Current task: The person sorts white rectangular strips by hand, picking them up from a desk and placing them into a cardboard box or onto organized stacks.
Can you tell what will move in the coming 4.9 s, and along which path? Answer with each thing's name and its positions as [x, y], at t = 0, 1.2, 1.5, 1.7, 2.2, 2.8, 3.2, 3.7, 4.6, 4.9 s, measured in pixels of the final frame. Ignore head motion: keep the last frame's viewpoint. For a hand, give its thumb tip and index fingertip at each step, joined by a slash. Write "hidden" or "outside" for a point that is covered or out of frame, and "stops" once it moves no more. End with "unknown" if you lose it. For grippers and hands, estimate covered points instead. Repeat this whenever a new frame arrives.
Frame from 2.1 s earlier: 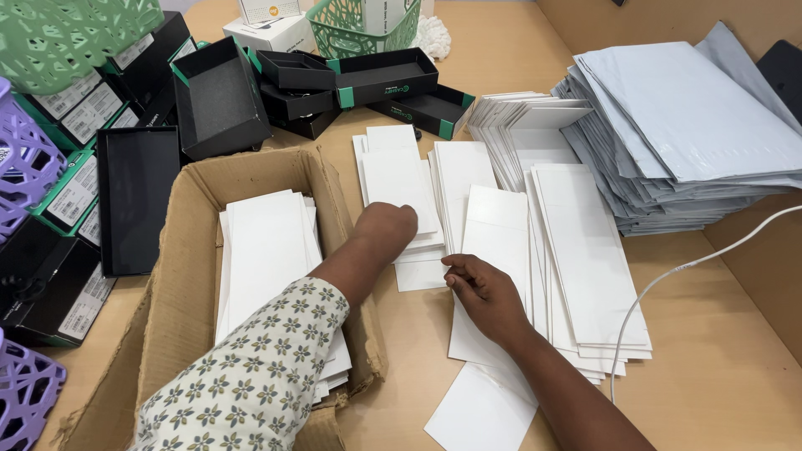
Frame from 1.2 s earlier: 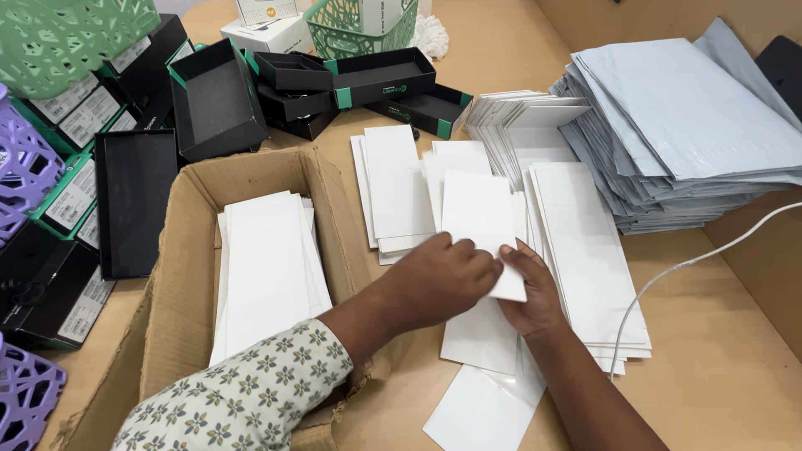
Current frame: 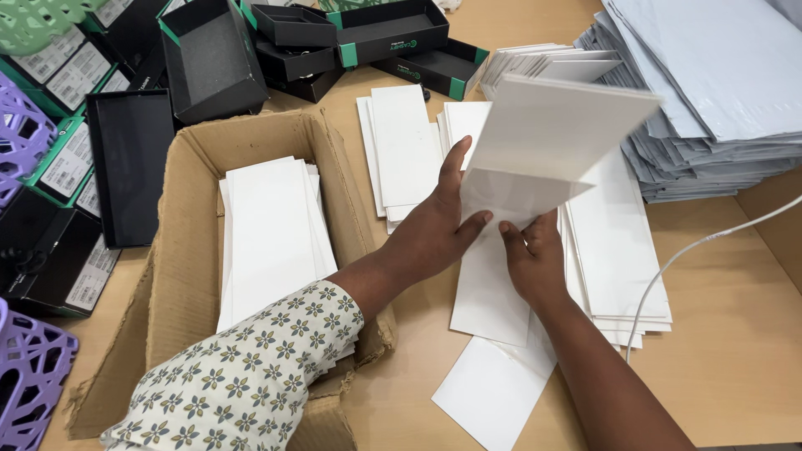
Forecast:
bunch of white strips: [545, 163] [269, 152] [240, 208] [263, 239] [260, 254] stops
bunch of white strips: [406, 145] [406, 145] [406, 145] [406, 145] [406, 145] [405, 144] [398, 154] [396, 158] [559, 171] [531, 192]
left hand: [491, 213]/[464, 135] [250, 43]/[230, 14] [240, 139]/[234, 141] [246, 183]/[231, 188] [297, 150]/[282, 122] [413, 248]/[447, 199] [411, 239]/[435, 211] [421, 208]/[430, 175] [506, 257]/[473, 145] [492, 225]/[470, 144]
right hand: [505, 229]/[525, 187] [483, 251]/[456, 220] [478, 241]/[463, 214] [476, 242]/[464, 213] [472, 240]/[464, 216] [470, 241]/[463, 215] [471, 240]/[463, 215] [476, 234]/[464, 215] [529, 224]/[536, 209] [510, 241]/[520, 217]

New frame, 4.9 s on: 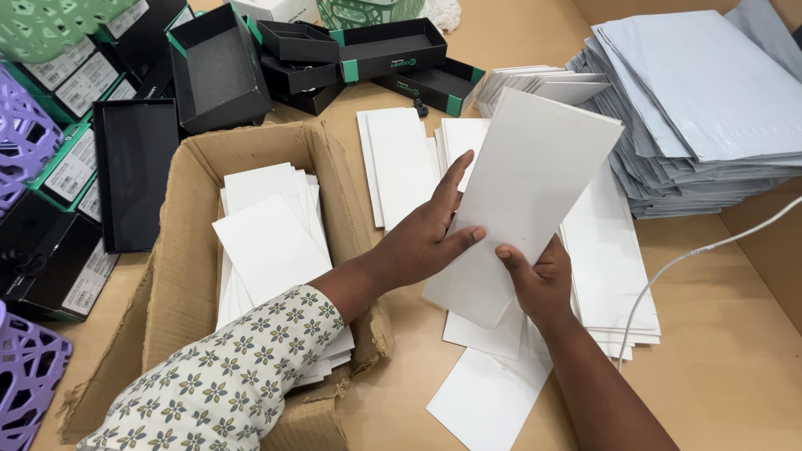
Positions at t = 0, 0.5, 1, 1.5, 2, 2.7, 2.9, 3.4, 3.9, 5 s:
bunch of white strips: [524, 203] [358, 131] [260, 253] [269, 230] stops
bunch of white strips: [403, 165] [403, 165] [403, 165] [403, 165] [392, 163] [378, 165] [378, 165] [374, 163] [386, 159] [425, 160]
left hand: [486, 233]/[466, 155] [317, 82]/[331, 67] [241, 220]/[221, 196] [405, 211]/[400, 183] [400, 250]/[429, 209] [410, 231]/[419, 217] [412, 231]/[419, 219] [412, 225]/[417, 222] [414, 215]/[432, 191] [433, 204]/[436, 199]
right hand: [503, 249]/[513, 227] [503, 251]/[479, 214] [483, 240]/[472, 216] [469, 247]/[466, 220] [468, 247]/[466, 222] [466, 247]/[463, 221] [465, 248]/[463, 222] [466, 247]/[463, 222] [468, 245]/[466, 220] [470, 242]/[465, 221]

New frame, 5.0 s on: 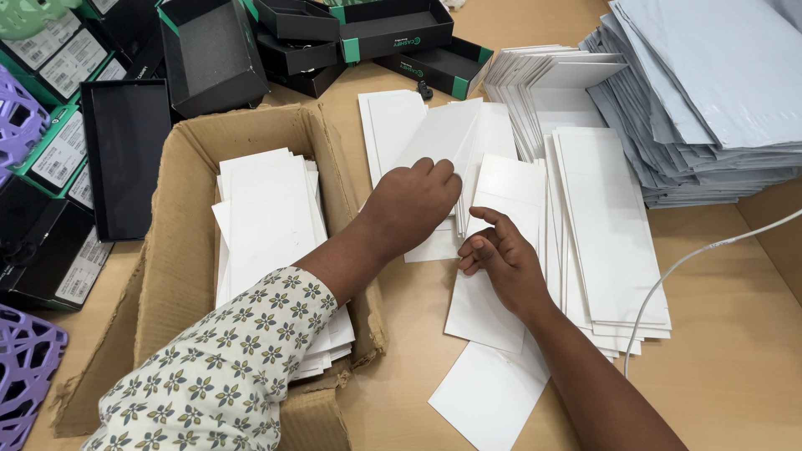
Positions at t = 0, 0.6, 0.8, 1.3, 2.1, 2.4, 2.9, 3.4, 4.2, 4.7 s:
bunch of white strips: [432, 157] [438, 175] [444, 175] [545, 144] [556, 176] [550, 177] [371, 178] [281, 253] [271, 224] [271, 224]
white rectangular strip: hidden hidden hidden [447, 150] [447, 150] [447, 150] [447, 150] [447, 150] [450, 171] [486, 199]
left hand: [438, 196]/[440, 191] [462, 230]/[463, 225] [468, 233]/[464, 223] [511, 268]/[511, 190] [484, 214]/[474, 138] [492, 213]/[478, 137] [306, 83]/[258, 14] [238, 203]/[216, 165] [427, 240]/[444, 193] [488, 277]/[508, 232]
right hand: [476, 236]/[471, 213] [487, 225]/[466, 230] [495, 218]/[473, 240] [515, 227]/[515, 208] [512, 232]/[534, 194] [510, 237]/[530, 202] [486, 242]/[485, 199] [490, 233]/[488, 209] [460, 266]/[460, 232] [544, 201]/[517, 195]

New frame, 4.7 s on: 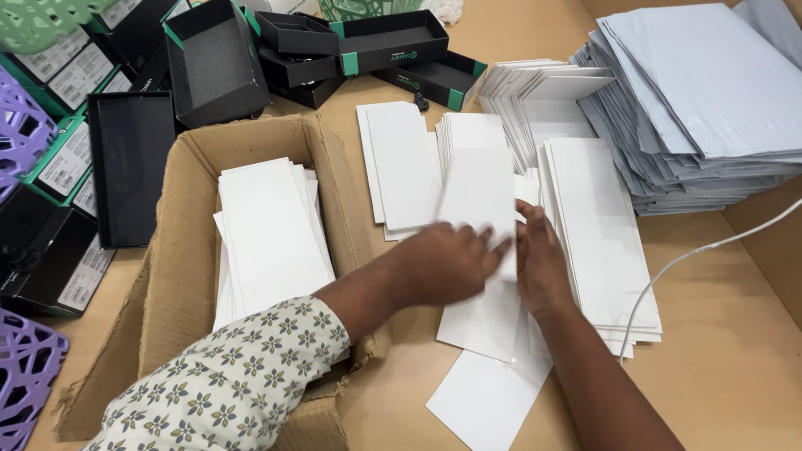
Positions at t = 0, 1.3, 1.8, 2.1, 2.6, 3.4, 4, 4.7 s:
white rectangular strip: [479, 207] [519, 224] [581, 178] [553, 199] [489, 206] [269, 257] [263, 232] [263, 232]
creased white rectangular strip: [480, 313] [460, 276] [573, 171] [550, 199] [486, 205] [275, 259] hidden hidden
left hand: [483, 282]/[502, 239] [467, 244]/[461, 243] [486, 233]/[504, 198] [488, 228]/[493, 172] [469, 180]/[438, 95] [232, 180]/[223, 162] [425, 233]/[448, 194] [413, 231]/[428, 200]
right hand: [537, 209]/[511, 203] [542, 219]/[548, 201] [562, 219]/[593, 196] [533, 226]/[564, 198] [492, 247]/[509, 210] [468, 256]/[486, 208] [448, 275]/[446, 241] [446, 275]/[445, 241]

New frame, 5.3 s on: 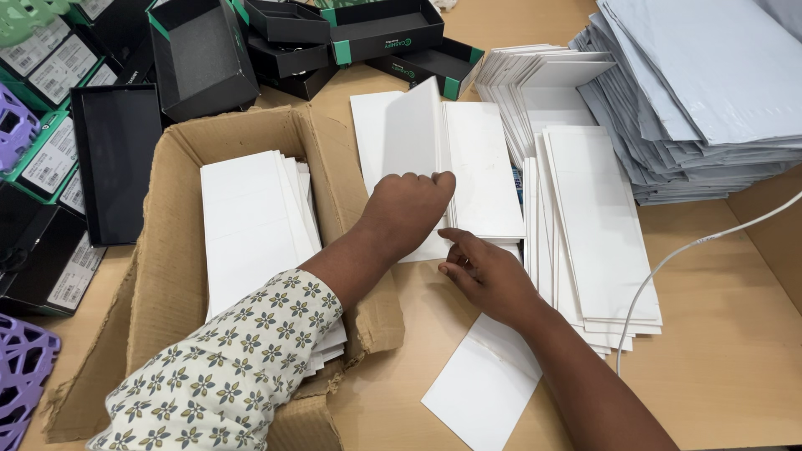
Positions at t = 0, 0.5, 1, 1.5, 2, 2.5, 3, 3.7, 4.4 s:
bunch of white strips: [414, 144] [457, 167] [560, 128] [555, 167] [508, 165] [331, 122] [264, 233] [256, 215] [256, 215]
bunch of white strips: hidden hidden hidden [433, 159] [433, 159] [433, 159] [433, 159] [440, 159] [417, 164]
left hand: [429, 200]/[430, 192] [475, 234]/[484, 225] [490, 203]/[445, 114] [495, 234]/[483, 140] [474, 177]/[457, 121] [289, 50]/[277, 27] [234, 182]/[202, 158] [411, 251]/[406, 174] [403, 248]/[423, 187]
right hand: [441, 269]/[441, 233] [514, 220]/[484, 221] [540, 209]/[551, 185] [509, 222]/[529, 184] [491, 229]/[495, 196] [466, 242]/[476, 204] [457, 245]/[470, 204] [459, 248]/[469, 210] [458, 249]/[465, 211]

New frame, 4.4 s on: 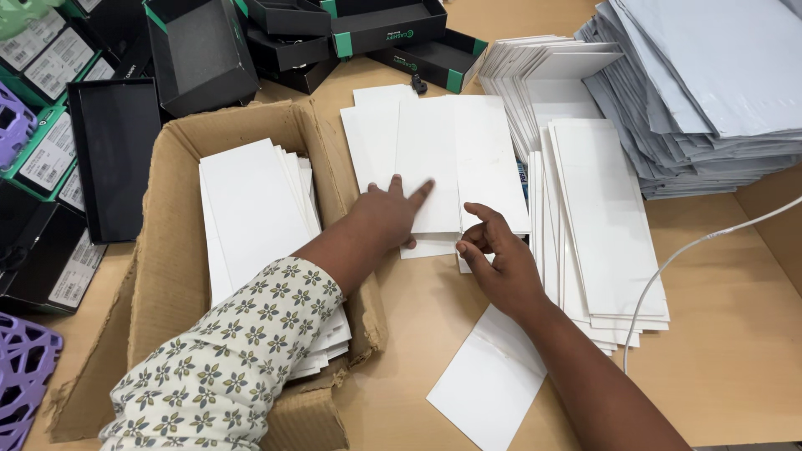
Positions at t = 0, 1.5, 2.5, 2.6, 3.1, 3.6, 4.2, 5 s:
bunch of white strips: [420, 160] [577, 167] [380, 135] [324, 135] [276, 242] [258, 210] stops
bunch of white strips: hidden [400, 148] [400, 148] [400, 148] [400, 148] [400, 148] [385, 153] [384, 152]
left hand: [406, 244]/[426, 183] [489, 215]/[485, 136] [349, 67]/[292, 3] [264, 64]/outside [242, 172]/[217, 160] [395, 147]/[401, 131] [402, 237]/[423, 207] [422, 229]/[422, 205]
right hand: [461, 246]/[469, 207] [519, 222]/[537, 198] [461, 242]/[491, 187] [467, 236]/[490, 185] [454, 247]/[472, 199] [451, 251]/[467, 203] [449, 254]/[463, 206] [445, 256]/[458, 209]

